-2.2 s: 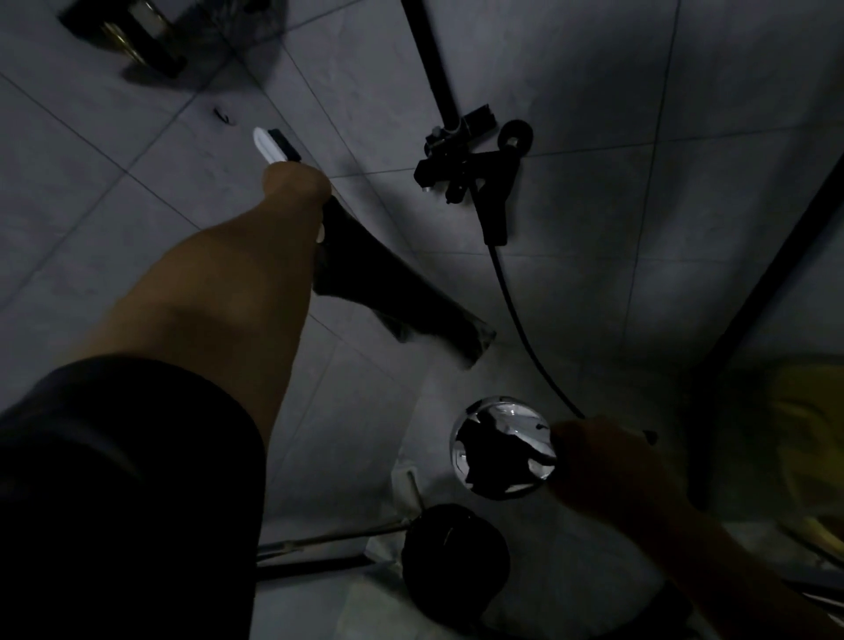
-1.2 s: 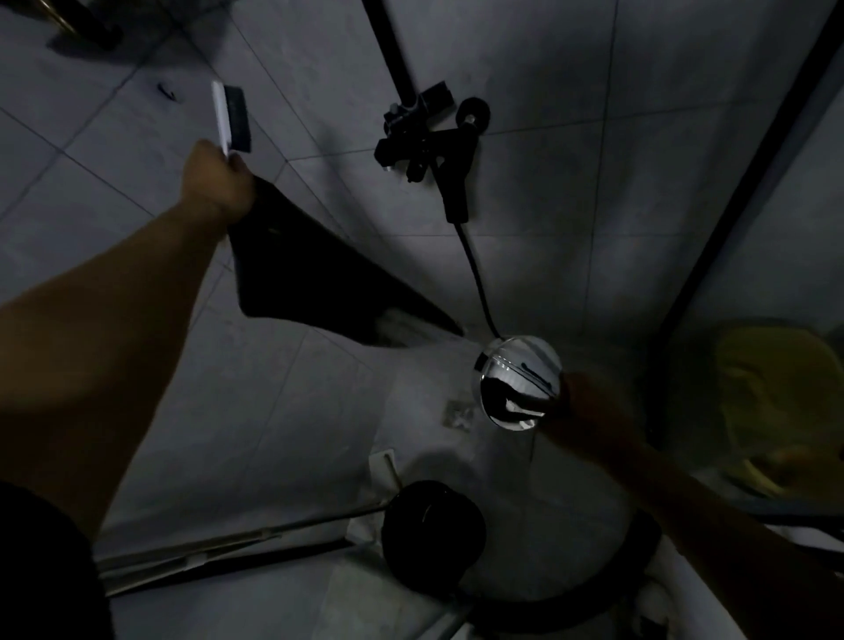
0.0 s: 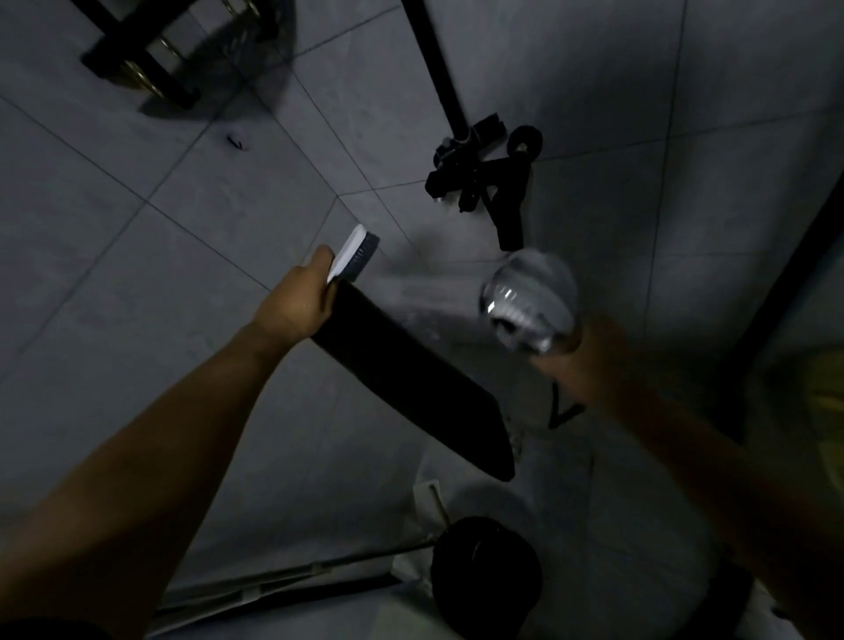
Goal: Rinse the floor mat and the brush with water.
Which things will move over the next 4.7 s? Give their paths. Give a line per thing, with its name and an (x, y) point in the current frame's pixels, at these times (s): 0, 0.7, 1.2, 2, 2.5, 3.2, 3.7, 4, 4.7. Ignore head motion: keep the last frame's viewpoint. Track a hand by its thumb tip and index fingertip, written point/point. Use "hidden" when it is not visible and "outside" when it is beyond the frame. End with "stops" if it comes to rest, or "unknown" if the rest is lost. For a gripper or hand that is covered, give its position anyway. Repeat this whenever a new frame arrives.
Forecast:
bear-print floor mat with black backing: (419, 380) (454, 402) (448, 417) (484, 445) (503, 451) (519, 435) (518, 423) (527, 402) (491, 339)
white scrub brush: (347, 261) (390, 337) (391, 374) (469, 401) (527, 403) (513, 364) (486, 351) (452, 342) (385, 254)
chrome handheld shower head: (531, 306) (531, 225) (515, 237) (451, 322) (490, 330) (515, 311) (528, 271) (537, 242) (608, 184)
left hand: (334, 283)/(326, 268) (362, 354)/(377, 329) (366, 371)/(388, 352) (440, 374)/(458, 375) (499, 386)/(512, 378) (474, 358)/(506, 333) (486, 366)/(468, 349) (460, 373)/(437, 364) (384, 271)/(393, 287)
right hand: (521, 358)/(546, 361) (536, 287)/(558, 286) (523, 283)/(537, 291) (449, 358)/(464, 362) (493, 358)/(510, 371) (507, 345)/(514, 363) (536, 307)/(529, 327) (519, 295)/(529, 295) (565, 230)/(574, 234)

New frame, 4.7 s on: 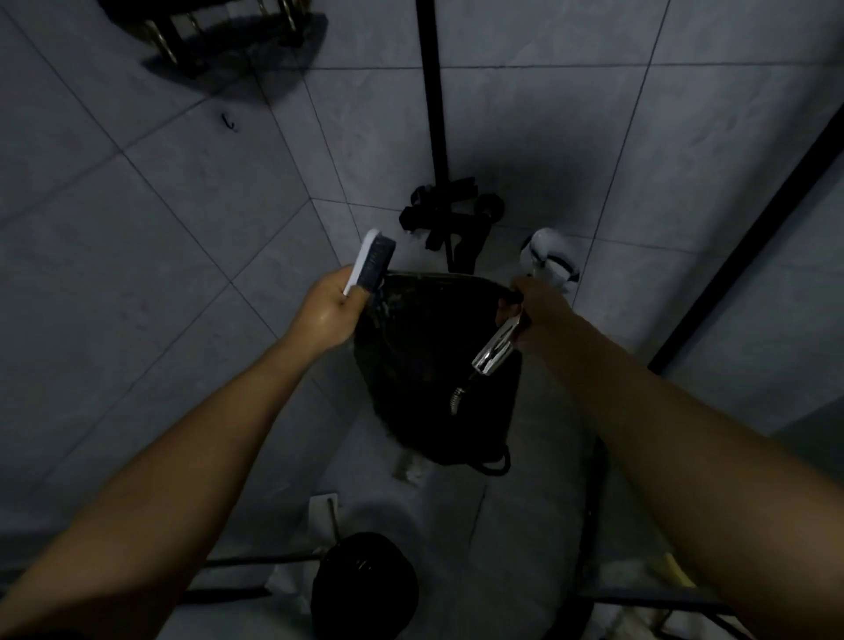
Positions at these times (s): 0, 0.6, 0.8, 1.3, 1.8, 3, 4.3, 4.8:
bear-print floor mat with black backing: (435, 363) (402, 364) (392, 368) (381, 389) (365, 390) (362, 294) (344, 327) (351, 332)
white scrub brush: (364, 271) (351, 247) (345, 248) (322, 254) (293, 265) (268, 191) (199, 188) (269, 209)
chrome handheld shower head: (547, 264) (504, 287) (455, 302) (433, 310) (417, 329) (420, 412) (401, 486) (484, 365)
left hand: (358, 285)/(365, 300) (351, 265)/(346, 286) (356, 265)/(346, 289) (336, 268)/(335, 285) (306, 278)/(316, 288) (295, 212)/(306, 215) (229, 198)/(250, 199) (297, 226)/(297, 239)
right hand: (510, 289)/(516, 294) (470, 323)/(471, 329) (436, 352)/(434, 346) (424, 355)/(439, 350) (418, 373)/(437, 367) (439, 424)/(451, 409) (430, 482)/(425, 461) (481, 397)/(483, 406)

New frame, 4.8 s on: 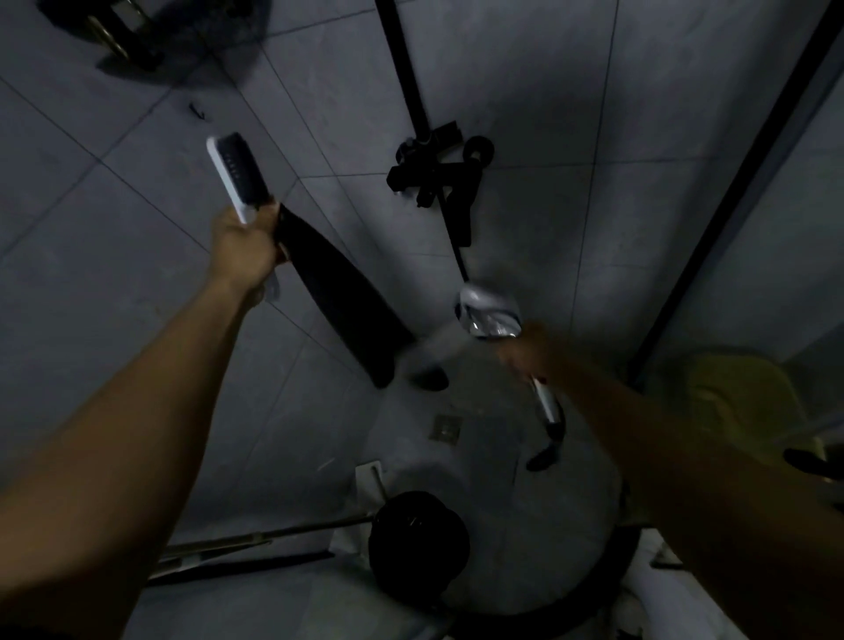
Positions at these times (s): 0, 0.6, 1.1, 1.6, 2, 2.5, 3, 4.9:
bear-print floor mat with black backing: (348, 301) (367, 345) (377, 367) (345, 364) (334, 359) (355, 332) (351, 324) (378, 309)
white scrub brush: (241, 189) (300, 238) (293, 300) (269, 310) (269, 266) (297, 260) (298, 254) (335, 265)
chrome handheld shower head: (491, 314) (474, 249) (487, 264) (467, 274) (434, 201) (389, 210) (427, 221) (395, 41)
black faucet lever: (459, 222) (459, 222) (459, 222) (459, 222) (456, 202) (453, 182) (453, 204) (453, 204)
left hand: (273, 202)/(275, 215) (303, 257)/(318, 263) (259, 293)/(296, 279) (223, 303)/(267, 288) (251, 278)/(255, 284) (295, 281)/(304, 281) (305, 267)/(313, 273) (354, 269)/(358, 284)
right hand: (492, 346)/(495, 355) (489, 289)/(499, 297) (493, 310)/(505, 316) (478, 313)/(489, 318) (481, 236)/(485, 236) (442, 225)/(442, 228) (467, 240)/(471, 244) (431, 69)/(437, 74)

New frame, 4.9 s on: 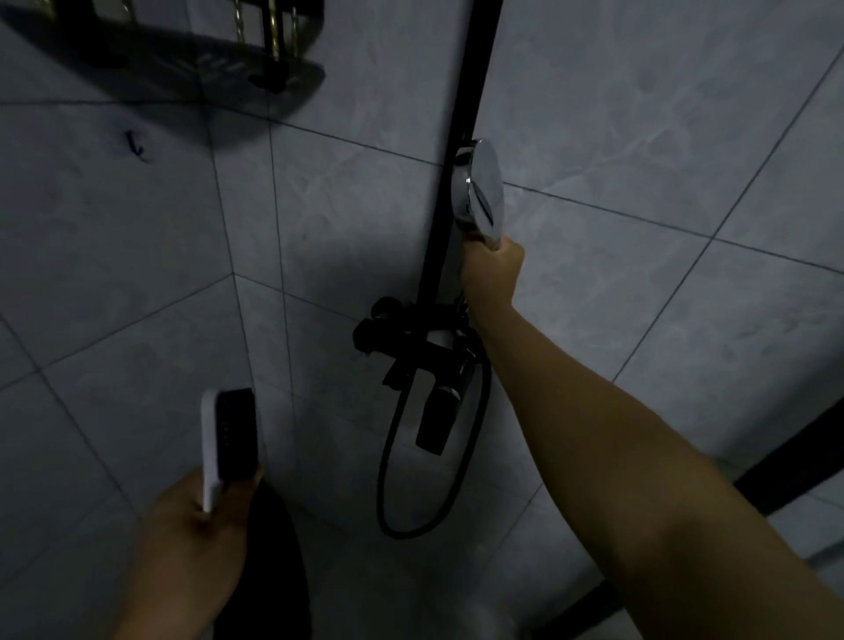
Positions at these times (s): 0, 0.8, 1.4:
bear-print floor mat with black backing: (266, 574) outside outside
white scrub brush: (224, 451) (324, 486) (341, 625)
left hand: (256, 469)/(250, 505) (307, 496)/(306, 447) outside/(308, 611)
right hand: (467, 245)/(476, 254) (411, 452)/(394, 449) outside

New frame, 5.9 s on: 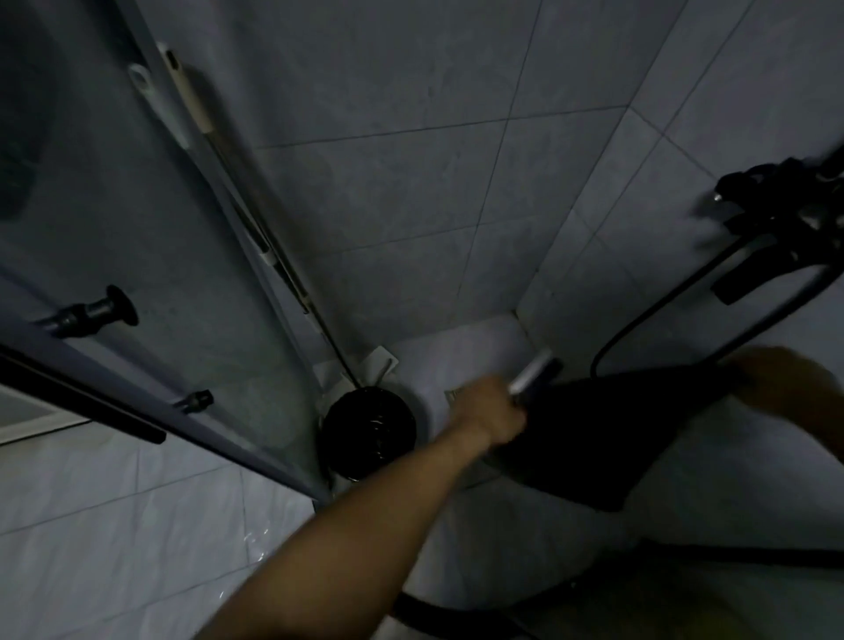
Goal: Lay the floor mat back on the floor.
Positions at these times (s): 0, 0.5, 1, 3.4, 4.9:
bear-print floor mat with black backing: (607, 433) (638, 421) (676, 407) outside outside
white scrub brush: (530, 379) (556, 321) (587, 251) outside outside

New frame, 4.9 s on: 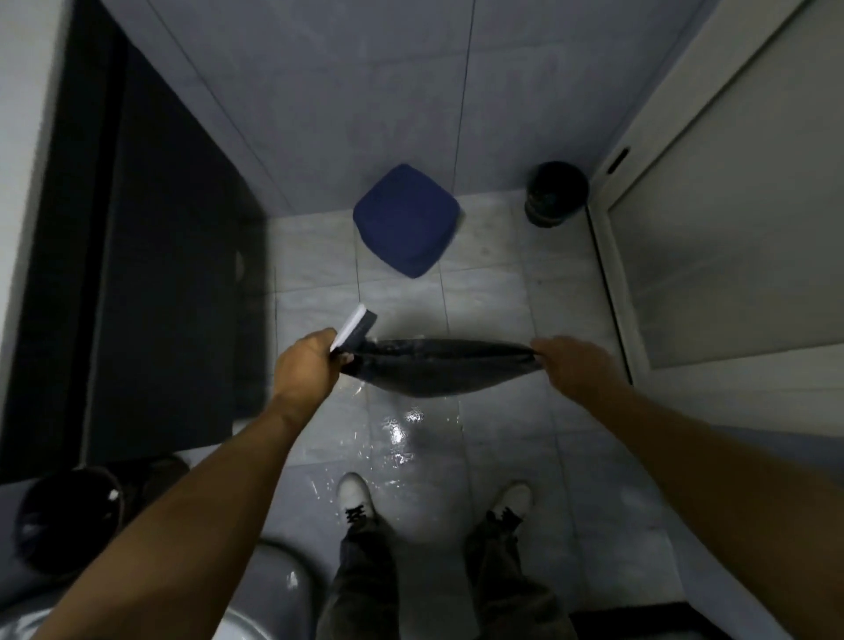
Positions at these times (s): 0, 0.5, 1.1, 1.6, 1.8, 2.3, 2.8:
bear-print floor mat with black backing: (442, 366) (420, 299) (424, 365) (433, 390) (434, 386) (439, 384) (444, 384)
white scrub brush: (351, 331) (332, 283) (380, 420) (397, 455) (399, 423) (393, 347) (427, 324)
left hand: (350, 354)/(339, 350) (325, 302)/(319, 299) (366, 432)/(366, 429) (393, 463)/(391, 466) (399, 432)/(394, 434) (398, 351)/(387, 354) (433, 330)/(429, 335)
right hand: (541, 354)/(531, 347) (513, 290)/(510, 287) (493, 417)/(485, 409) (480, 467)/(481, 455) (469, 444)/(469, 434) (464, 376)/(465, 356) (465, 378)/(466, 355)

